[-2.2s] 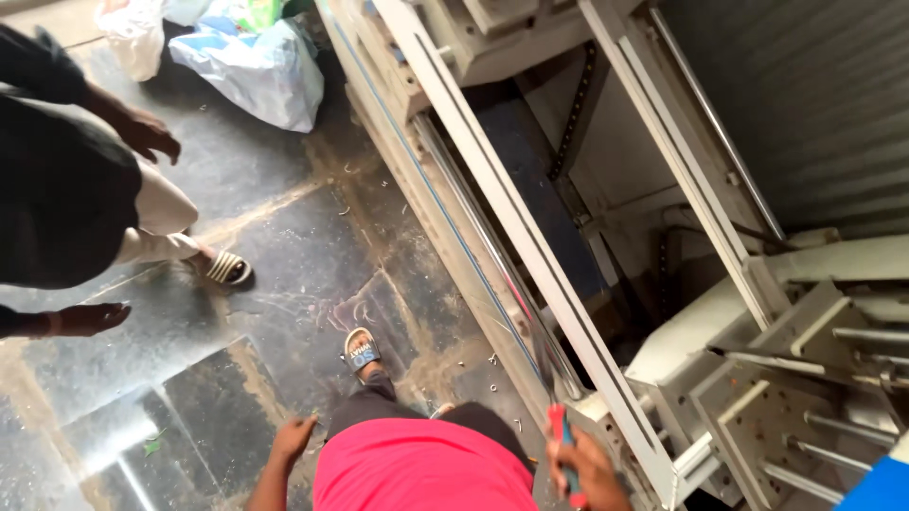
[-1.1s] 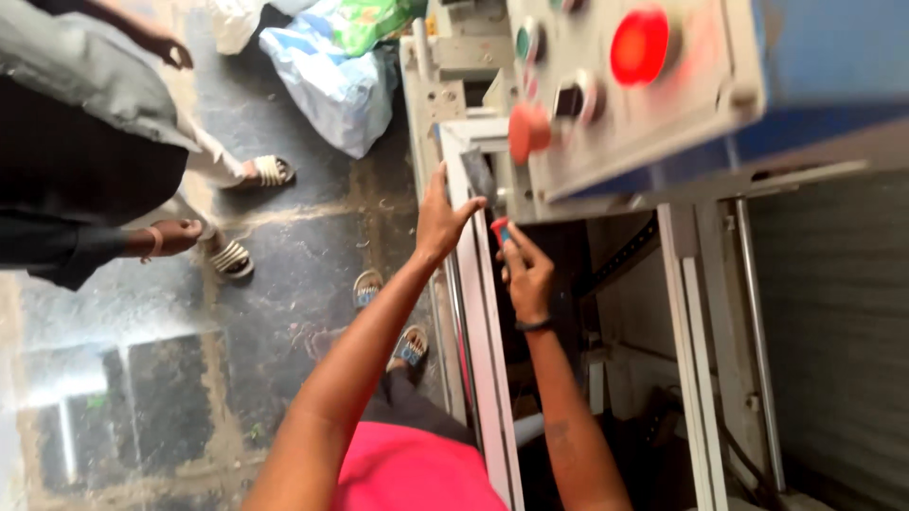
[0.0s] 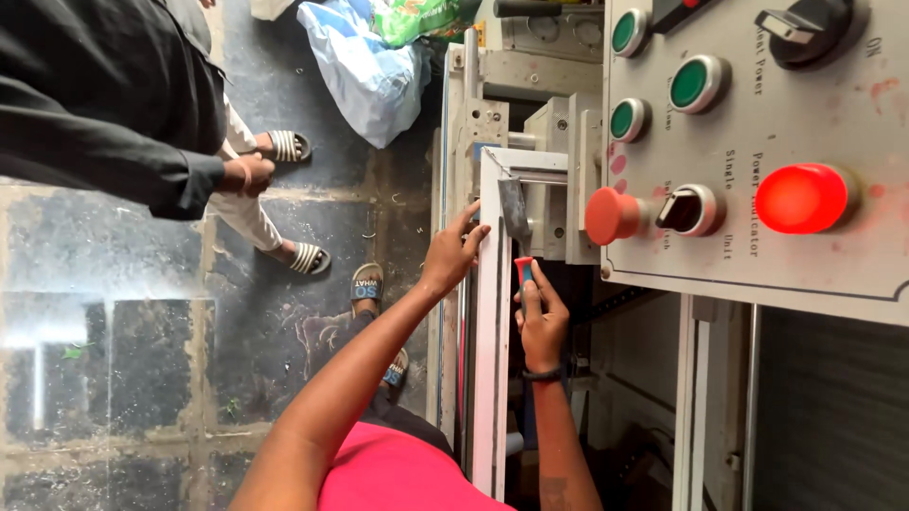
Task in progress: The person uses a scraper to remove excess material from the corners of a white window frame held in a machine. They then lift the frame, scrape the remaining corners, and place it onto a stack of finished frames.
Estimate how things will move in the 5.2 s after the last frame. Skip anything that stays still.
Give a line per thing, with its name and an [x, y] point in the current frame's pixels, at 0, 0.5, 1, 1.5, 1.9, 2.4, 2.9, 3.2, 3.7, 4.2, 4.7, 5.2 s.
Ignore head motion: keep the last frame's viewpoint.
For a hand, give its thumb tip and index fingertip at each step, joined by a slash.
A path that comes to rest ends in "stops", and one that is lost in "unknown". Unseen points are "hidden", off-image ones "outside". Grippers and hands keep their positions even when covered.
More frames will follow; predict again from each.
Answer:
scraper with red and blue handle: [523, 258] [525, 250] [518, 242] [518, 230] [513, 227] [513, 234] [525, 242] [527, 243] [520, 243] [512, 237] [515, 234] [508, 223]
left hand: [490, 228]/[481, 199] [485, 221]/[482, 196] [484, 218]/[479, 197] [485, 225]/[481, 205] [486, 212]/[482, 194] [486, 212]/[479, 197] [487, 212]/[479, 198] [488, 217]/[480, 203] [484, 207]/[477, 193] stops
right hand: [529, 285]/[532, 263] [533, 272]/[536, 250] [529, 262]/[530, 240] [529, 257]/[530, 238] [523, 245]/[524, 226] [516, 262]/[517, 243] [531, 264]/[533, 244] [532, 264]/[534, 247] [524, 259]/[527, 242] [521, 254]/[525, 236] [525, 249]/[528, 232] [520, 244]/[523, 225]

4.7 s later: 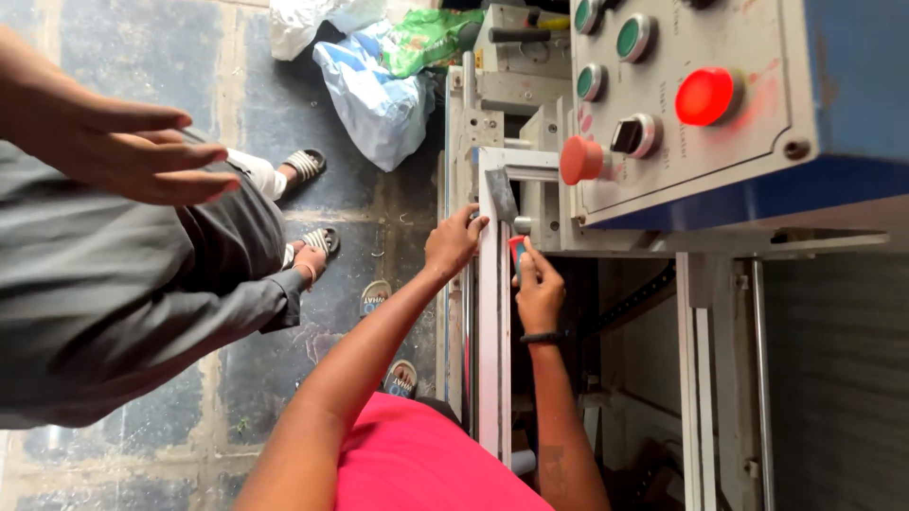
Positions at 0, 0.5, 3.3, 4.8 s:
scraper with red and blue handle: [516, 237] [508, 227] [535, 316] [513, 264]
left hand: [485, 211]/[478, 202] [487, 214]/[480, 204] [455, 205]/[443, 206] [492, 259]/[468, 260]
right hand: [526, 251]/[528, 235] [521, 246]/[523, 228] [520, 342]/[531, 330] [512, 283]/[518, 267]

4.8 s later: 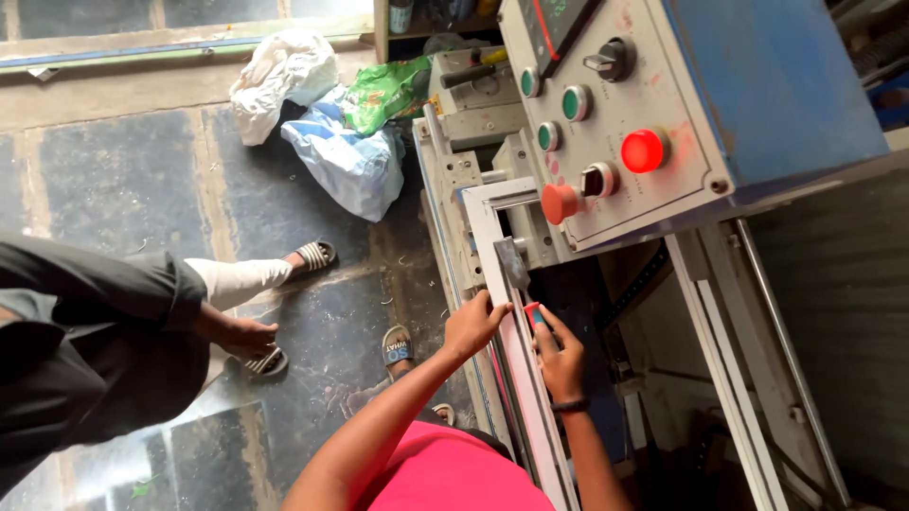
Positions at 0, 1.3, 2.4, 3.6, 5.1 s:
scraper with red and blue handle: [530, 304] [555, 397] outside outside outside
left hand: [509, 304]/[487, 310] [478, 295]/[472, 309] outside outside outside
right hand: [535, 323]/[535, 305] [563, 426]/[569, 406] outside outside outside

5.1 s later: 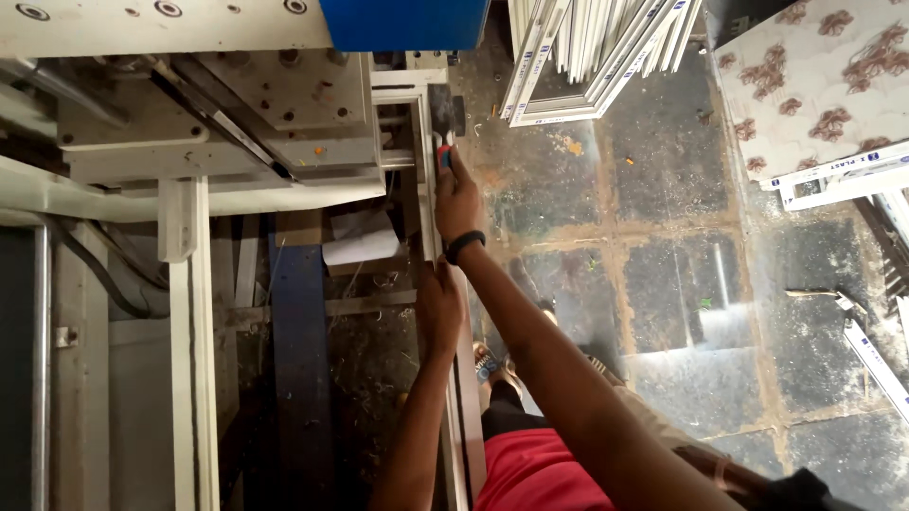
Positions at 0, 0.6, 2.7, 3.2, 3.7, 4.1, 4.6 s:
scraper with red and blue handle: [443, 145] [438, 153] outside [596, 436] [510, 327] [408, 245] [394, 225]
left hand: [442, 257]/[440, 263] [444, 262]/[419, 244] unknown
right hand: [448, 173]/[454, 150] [438, 176]/[445, 155] outside [584, 476]/[606, 453] [516, 372]/[521, 334] [432, 259]/[424, 243] [415, 229]/[406, 216]

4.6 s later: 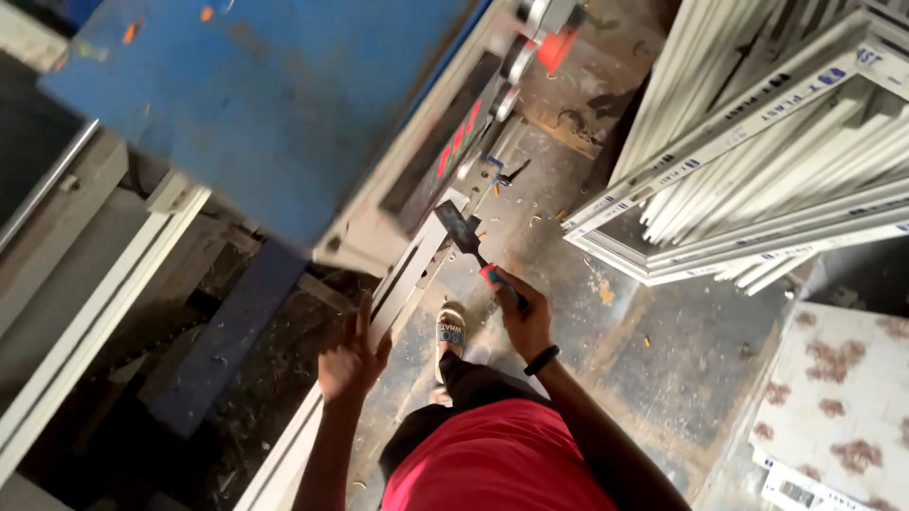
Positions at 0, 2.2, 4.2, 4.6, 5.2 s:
scraper with red and blue handle: [484, 267] [363, 344] hidden [278, 388] [276, 430]
left hand: [386, 328]/[361, 289] [170, 341]/[131, 342] unknown
right hand: [498, 285]/[499, 266] [372, 370]/[389, 349] unknown

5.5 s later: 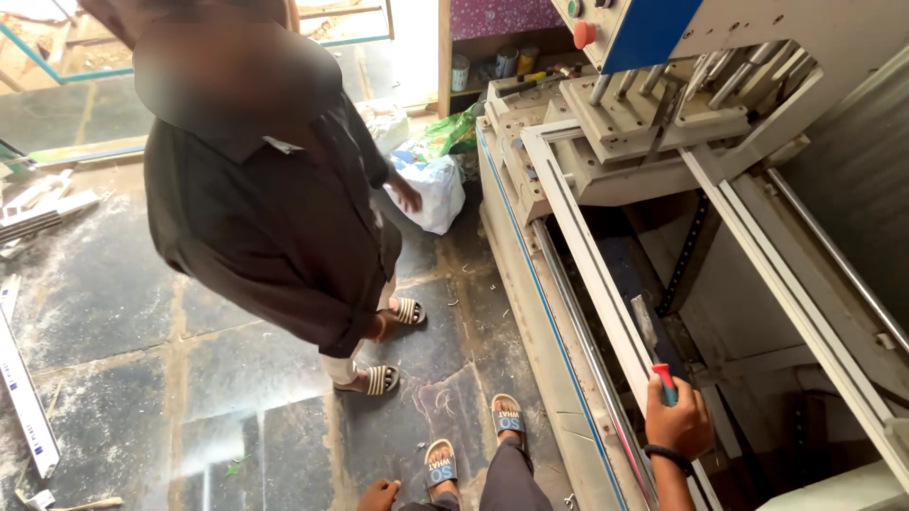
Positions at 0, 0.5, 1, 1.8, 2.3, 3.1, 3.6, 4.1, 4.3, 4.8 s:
scraper with red and blue handle: [659, 363] [660, 367] [661, 366] [669, 371] [670, 364] [667, 373] [665, 395] outside outside outside
left hand: [403, 474]/[397, 488] [404, 472]/[397, 478] [403, 474]/[395, 481] [398, 476]/[391, 482] [402, 468]/[396, 475] [405, 483]/[402, 493] [419, 482]/[416, 485] [455, 487]/[450, 484] [474, 485]/[469, 482] [500, 483]/[497, 486]
right hand: [657, 378]/[672, 384] [673, 379]/[674, 387] [673, 380]/[675, 395] [680, 386]/[684, 400] [678, 385]/[684, 400] [676, 390]/[685, 400] [656, 420]/[674, 408] outside outside outside

